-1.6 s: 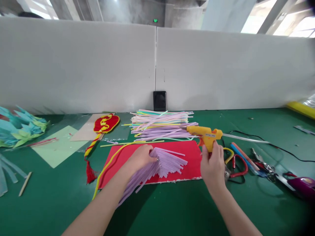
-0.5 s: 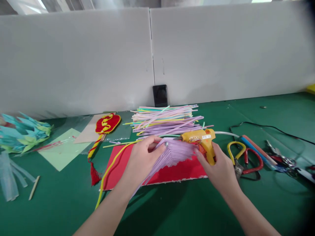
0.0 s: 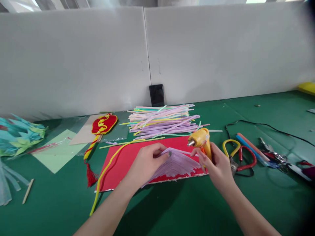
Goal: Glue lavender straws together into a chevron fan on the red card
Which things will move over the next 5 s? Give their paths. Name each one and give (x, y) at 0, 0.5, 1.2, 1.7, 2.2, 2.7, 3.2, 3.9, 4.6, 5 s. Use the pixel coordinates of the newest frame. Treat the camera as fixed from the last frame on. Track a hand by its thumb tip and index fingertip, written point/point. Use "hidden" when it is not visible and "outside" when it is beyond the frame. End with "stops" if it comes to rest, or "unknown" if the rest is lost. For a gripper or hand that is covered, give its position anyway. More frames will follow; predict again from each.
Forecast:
yellow hot glue gun: (201, 138) (192, 144) (202, 137) (194, 138) (193, 138) (193, 139) (193, 139) (194, 137) (196, 136) (197, 136)
lavender straw chevron fan: (172, 164) (177, 170) (167, 161) (167, 160) (166, 159) (166, 159) (166, 159) (164, 158) (162, 156) (160, 155)
left hand: (170, 153)/(168, 158) (176, 160)/(179, 150) (163, 151)/(168, 136) (163, 152)/(166, 134) (161, 152)/(164, 132) (161, 151)/(164, 131) (161, 152)/(164, 131) (160, 150)/(162, 131) (157, 148)/(159, 128) (155, 147)/(157, 125)
right hand: (197, 152)/(198, 153) (191, 158)/(195, 160) (197, 150)/(203, 149) (193, 150)/(197, 145) (193, 151)/(196, 143) (193, 151)/(196, 143) (194, 151)/(195, 145) (195, 150)/(196, 144) (197, 148)/(198, 144) (198, 148)/(199, 144)

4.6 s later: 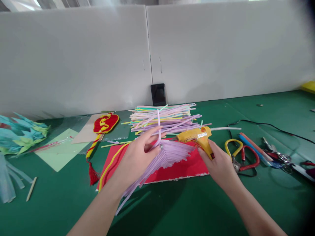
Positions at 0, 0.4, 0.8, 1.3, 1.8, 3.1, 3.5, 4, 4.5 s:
yellow hot glue gun: (198, 136) (199, 135) (200, 135) (203, 134) (204, 136) (203, 137) (205, 135) (207, 135) (207, 134)
lavender straw chevron fan: (164, 155) (162, 154) (159, 152) (158, 151) (164, 157) (167, 158) (164, 156) (162, 154) (160, 152)
left hand: (159, 147)/(161, 127) (157, 146)/(159, 124) (155, 144)/(156, 124) (154, 143)/(155, 122) (160, 148)/(162, 126) (162, 150)/(164, 128) (159, 148)/(162, 126) (158, 146)/(160, 125) (155, 145)/(157, 123)
right hand: (199, 147)/(200, 143) (200, 147)/(201, 144) (200, 147)/(201, 144) (198, 147)/(204, 143) (196, 149)/(206, 144) (203, 147)/(206, 142) (204, 146)/(207, 141) (206, 146)/(208, 140) (207, 146)/(209, 140)

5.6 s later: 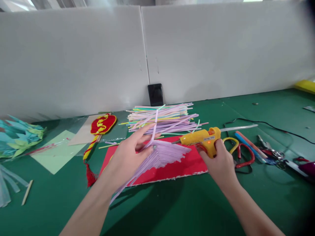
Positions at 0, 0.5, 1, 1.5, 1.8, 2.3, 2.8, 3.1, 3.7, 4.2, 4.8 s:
lavender straw chevron fan: (157, 155) (157, 155) (156, 155) (156, 156) (164, 169) (166, 172) (164, 162) (164, 160) (164, 159) (162, 159) (161, 159)
left hand: (152, 146)/(152, 124) (152, 147)/(152, 124) (151, 146)/(152, 122) (154, 147)/(152, 125) (159, 155)/(157, 129) (164, 159)/(164, 135) (161, 151)/(164, 137) (159, 149)/(162, 136) (159, 149)/(164, 139) (158, 147)/(160, 135) (157, 147)/(158, 134)
right hand: (198, 147)/(211, 151) (200, 146)/(211, 150) (200, 146)/(210, 149) (197, 143)/(209, 140) (206, 141)/(204, 134) (193, 154)/(189, 153) (193, 154)/(190, 153) (191, 155)/(188, 154) (191, 157)/(182, 149) (192, 157)/(182, 152) (192, 157)/(182, 153)

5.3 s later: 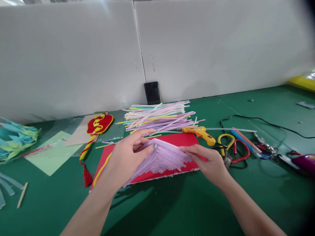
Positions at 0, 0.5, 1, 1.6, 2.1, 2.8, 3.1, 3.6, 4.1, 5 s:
right hand: (189, 153)/(179, 150) (189, 153)/(179, 150) (188, 153)/(179, 150) (184, 157)/(177, 146) (184, 156)/(177, 147) (183, 152)/(178, 147) (183, 152)/(178, 148) (182, 153)/(178, 149) (183, 153)/(180, 152) (186, 152)/(181, 152)

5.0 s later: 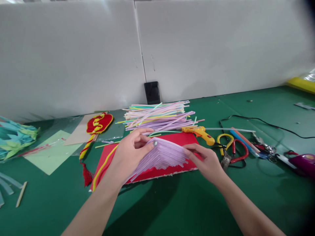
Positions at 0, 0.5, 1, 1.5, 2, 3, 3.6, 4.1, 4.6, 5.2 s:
yellow hot glue gun: (200, 133) (200, 133) (200, 133) (200, 133) (199, 132) (201, 120) (171, 137) (172, 136) stops
lavender straw chevron fan: (158, 154) (158, 154) (158, 153) (158, 152) (151, 158) (136, 166) stops
left hand: (154, 142)/(154, 132) (154, 141)/(153, 131) (153, 140)/(152, 130) (153, 140)/(152, 131) (150, 139)/(149, 132) (161, 141)/(168, 147) (174, 152)/(179, 155) (171, 149)/(175, 154) (171, 149)/(178, 150) (171, 150)/(177, 150)
right hand: (185, 151)/(181, 152) (187, 150)/(184, 151) (187, 151)/(184, 150) (184, 152)/(184, 154) (208, 134)/(208, 130) (204, 137)/(207, 138) (178, 156)/(183, 149) (176, 161)/(179, 148) stops

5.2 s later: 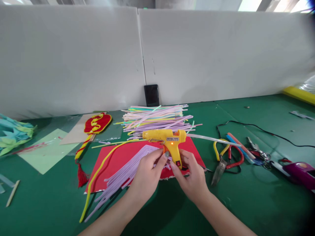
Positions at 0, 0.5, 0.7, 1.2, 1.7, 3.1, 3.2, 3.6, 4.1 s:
yellow hot glue gun: (169, 139) (168, 139) (167, 139) (170, 142) (164, 146) (167, 147) (164, 146) (162, 151) (163, 153)
left hand: (167, 153)/(173, 154) (167, 152)/(174, 151) (164, 151)/(169, 148) (168, 153)/(172, 150) (174, 153)/(173, 148) (174, 157)/(174, 153) (171, 154)/(172, 152) (169, 154)/(170, 153) (172, 158)/(172, 154)
right hand: (172, 164)/(175, 153) (175, 162)/(176, 153) (172, 163)/(172, 152) (173, 161)/(171, 154) (194, 144)/(190, 139) (197, 143)/(190, 143) (195, 145)/(193, 146) (190, 152)/(192, 151) (193, 148)/(196, 157)

